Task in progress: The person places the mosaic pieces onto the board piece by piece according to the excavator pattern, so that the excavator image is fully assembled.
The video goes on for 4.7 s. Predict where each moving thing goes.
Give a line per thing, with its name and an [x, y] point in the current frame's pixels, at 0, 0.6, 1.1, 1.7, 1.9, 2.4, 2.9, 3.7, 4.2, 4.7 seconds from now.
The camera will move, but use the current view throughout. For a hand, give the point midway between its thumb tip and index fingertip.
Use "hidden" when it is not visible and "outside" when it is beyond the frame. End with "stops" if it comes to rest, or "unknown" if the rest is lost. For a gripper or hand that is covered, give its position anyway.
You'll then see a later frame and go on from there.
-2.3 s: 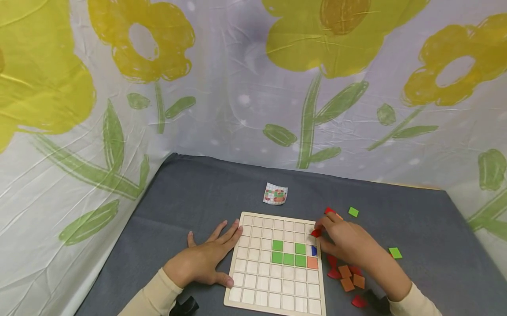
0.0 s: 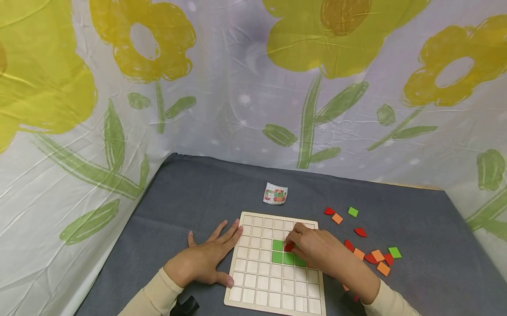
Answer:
red quarter-circle tile: [349, 246] [349, 246] [349, 246] [349, 246] [349, 246] [346, 246] [327, 248] [276, 268] stops
right hand: [284, 246] [287, 243] [319, 242] [352, 243] [347, 246] [331, 248] [315, 248] [268, 268] [267, 272] [286, 252]

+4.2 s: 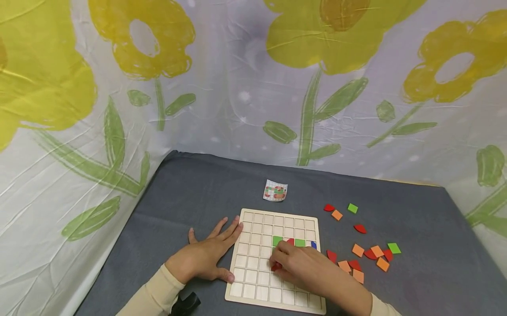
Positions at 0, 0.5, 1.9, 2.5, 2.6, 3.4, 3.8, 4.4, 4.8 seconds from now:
orange square tile: [358, 250] [358, 250] [354, 248] [298, 261] [292, 264] stops
right hand: [268, 268] [286, 249] [345, 247] [291, 262] [287, 264] [282, 267] [321, 246] [369, 252] [367, 250]

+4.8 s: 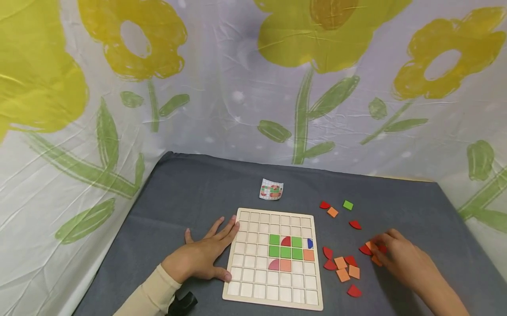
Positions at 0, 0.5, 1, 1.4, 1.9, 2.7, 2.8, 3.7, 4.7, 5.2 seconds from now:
orange square tile: [370, 246] [364, 238] [350, 235] [319, 251] [298, 265] stops
red quarter-circle tile: [328, 253] [328, 253] [328, 253] [328, 253] [328, 253] [328, 253] [328, 253] [328, 253] [334, 248] [318, 264]
right hand: [362, 246] [353, 240] [345, 235] [314, 250] [294, 262] [298, 259] [305, 253] [324, 251] [327, 250] [309, 261]

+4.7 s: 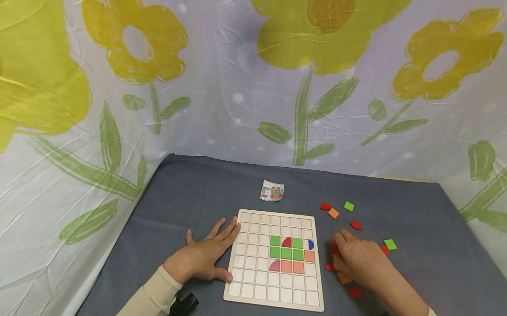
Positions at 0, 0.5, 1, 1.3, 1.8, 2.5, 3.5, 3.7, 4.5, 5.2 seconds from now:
red quarter-circle tile: [334, 249] [319, 265] [310, 268] stops
red quarter-circle tile: [330, 267] [330, 267] [330, 267] [330, 267] [330, 267] [330, 267] [328, 264] [326, 263] [303, 265] [273, 277]
right hand: [327, 251] [309, 262] [301, 266] [300, 267] [308, 261] [330, 259] [322, 264] [319, 263] [298, 264] [268, 274]

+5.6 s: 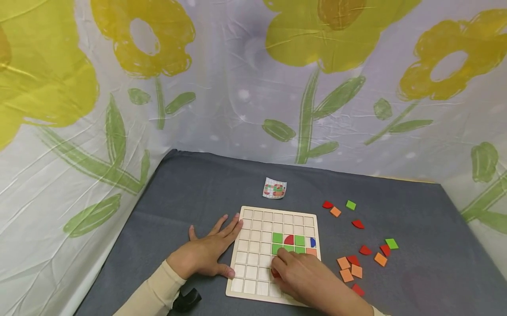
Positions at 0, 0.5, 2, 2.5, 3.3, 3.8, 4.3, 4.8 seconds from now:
orange square tile: hidden hidden [340, 274] [329, 274] [293, 276] [289, 276] stops
right hand: [270, 271] [295, 267] [331, 273] [321, 272] [287, 272] [283, 275] [286, 273] [316, 260]

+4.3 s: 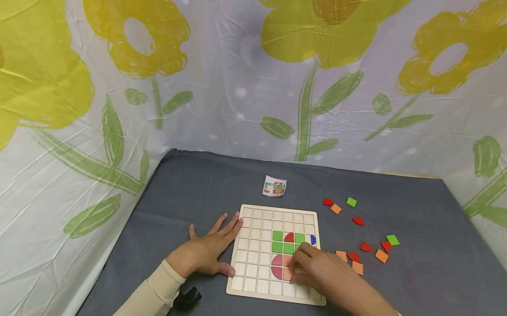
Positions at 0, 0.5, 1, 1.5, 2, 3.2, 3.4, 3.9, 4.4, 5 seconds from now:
orange square tile: [341, 255] [341, 255] [341, 255] [340, 256] [335, 256] [302, 273] stops
right hand: [286, 271] [315, 257] [330, 258] [331, 258] [327, 254] [297, 274] [296, 276] [294, 276] [302, 265] [342, 257]

